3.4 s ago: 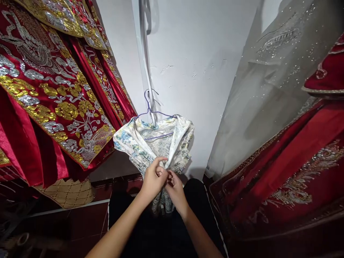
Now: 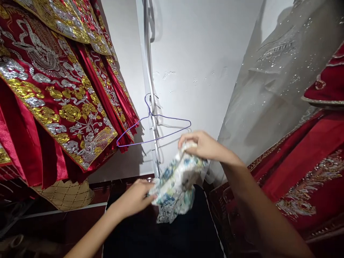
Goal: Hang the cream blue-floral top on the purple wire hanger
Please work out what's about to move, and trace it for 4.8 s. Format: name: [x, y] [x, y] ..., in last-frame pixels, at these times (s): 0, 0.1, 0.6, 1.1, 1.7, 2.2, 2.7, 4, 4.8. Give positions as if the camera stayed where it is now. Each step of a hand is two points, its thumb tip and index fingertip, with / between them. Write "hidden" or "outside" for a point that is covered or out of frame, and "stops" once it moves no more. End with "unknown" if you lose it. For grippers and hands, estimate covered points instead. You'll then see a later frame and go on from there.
cream blue-floral top: [176, 186] [162, 173] [157, 175] [161, 171] [163, 162] [160, 163] [163, 152] [155, 169] [147, 166]
purple wire hanger: [153, 129] [153, 129] [153, 129] [157, 125] [151, 114] [151, 117] [145, 111] [162, 124] [148, 127]
left hand: [159, 195]/[156, 198] [145, 178]/[139, 185] [125, 164]/[126, 165] [127, 138]/[134, 125] [118, 121]/[116, 119] [121, 126]/[118, 137] [133, 119]/[131, 125] [122, 144]/[132, 149] [131, 165]/[127, 158]
right hand: [184, 150]/[178, 151] [174, 136]/[168, 131] [181, 142]/[181, 143] [194, 137]/[197, 116] [196, 124]/[198, 129] [204, 134]/[191, 145] [197, 107]/[181, 104] [183, 142]/[185, 120] [175, 144]/[175, 122]

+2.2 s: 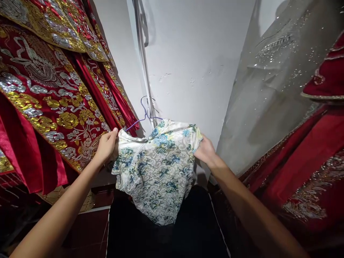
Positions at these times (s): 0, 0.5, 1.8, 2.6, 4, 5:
cream blue-floral top: [159, 166] [161, 155] [154, 172] [145, 170] [153, 170] [156, 165]
purple wire hanger: [148, 120] [141, 115] [156, 128] [140, 132] [144, 134] [144, 134]
left hand: [119, 131]/[117, 142] [131, 123]/[129, 129] [120, 148]/[131, 153] [130, 169]/[127, 162] [145, 184]/[138, 180] [163, 179]/[164, 178]
right hand: [201, 136]/[190, 148] [191, 109]/[177, 106] [182, 144]/[182, 122] [173, 147]/[172, 124] [164, 184]/[163, 194] [160, 135]/[155, 140]

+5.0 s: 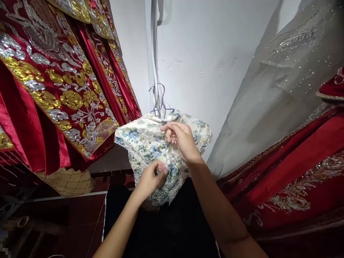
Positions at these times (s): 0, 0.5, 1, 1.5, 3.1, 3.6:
cream blue-floral top: [160, 154] [158, 154] [162, 159] [167, 151] [179, 160] [160, 169]
left hand: [166, 168]/[166, 167] [132, 114]/[134, 115] [121, 135]/[123, 135] [123, 148]/[125, 144] [158, 164]/[158, 165] [137, 164]/[132, 171]
right hand: [169, 124]/[162, 129] [165, 142]/[165, 149] [174, 161]/[174, 171] [160, 165]/[159, 175] [189, 123]/[183, 117] [173, 134]/[173, 138]

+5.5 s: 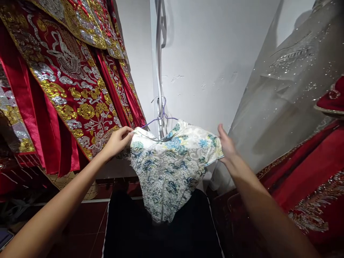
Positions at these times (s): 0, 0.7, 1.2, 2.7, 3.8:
cream blue-floral top: [168, 165] [157, 203] [148, 180] [161, 162] [159, 162]
purple wire hanger: [161, 120] [146, 152] [135, 144] [163, 129] [163, 129]
left hand: [134, 133]/[135, 133] [154, 149]/[158, 149] [123, 136]/[122, 132] [164, 171]/[156, 160] [162, 137]/[156, 123]
right hand: [211, 124]/[196, 133] [171, 213]/[164, 201] [178, 136]/[176, 140] [166, 180]/[166, 180] [163, 135]/[159, 134]

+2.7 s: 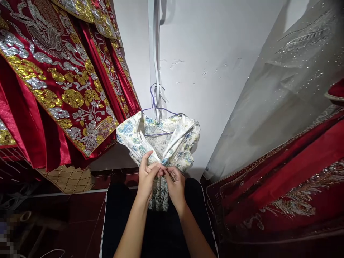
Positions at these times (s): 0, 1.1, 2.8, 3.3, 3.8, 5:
cream blue-floral top: [159, 154] [157, 154] [142, 170] [150, 168] [179, 194] [157, 167]
left hand: [161, 164]/[153, 152] [160, 128]/[153, 114] [117, 157]/[114, 145] [170, 172]/[177, 171] [166, 165]/[168, 173] [125, 153]/[125, 159]
right hand: [164, 172]/[163, 172] [161, 126]/[156, 126] [177, 157]/[175, 153] [154, 158]/[145, 163] [168, 183]/[169, 186] [180, 134]/[176, 136]

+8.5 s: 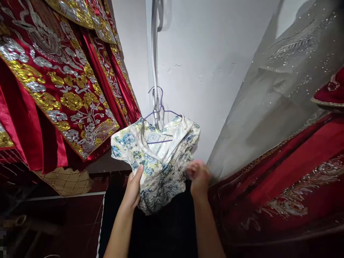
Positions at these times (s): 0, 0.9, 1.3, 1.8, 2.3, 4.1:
cream blue-floral top: [157, 161] [151, 161] [161, 155] [158, 157] [156, 160] [165, 208]
left hand: [143, 170]/[141, 166] [136, 172]/[126, 167] [163, 180]/[162, 187] [167, 170]/[162, 158] [159, 133]/[159, 136] [157, 185]/[155, 193]
right hand: [195, 162]/[191, 169] [161, 174]/[160, 182] [164, 169]/[163, 177] [166, 126]/[165, 131] [163, 133]/[164, 140] [161, 197]/[163, 198]

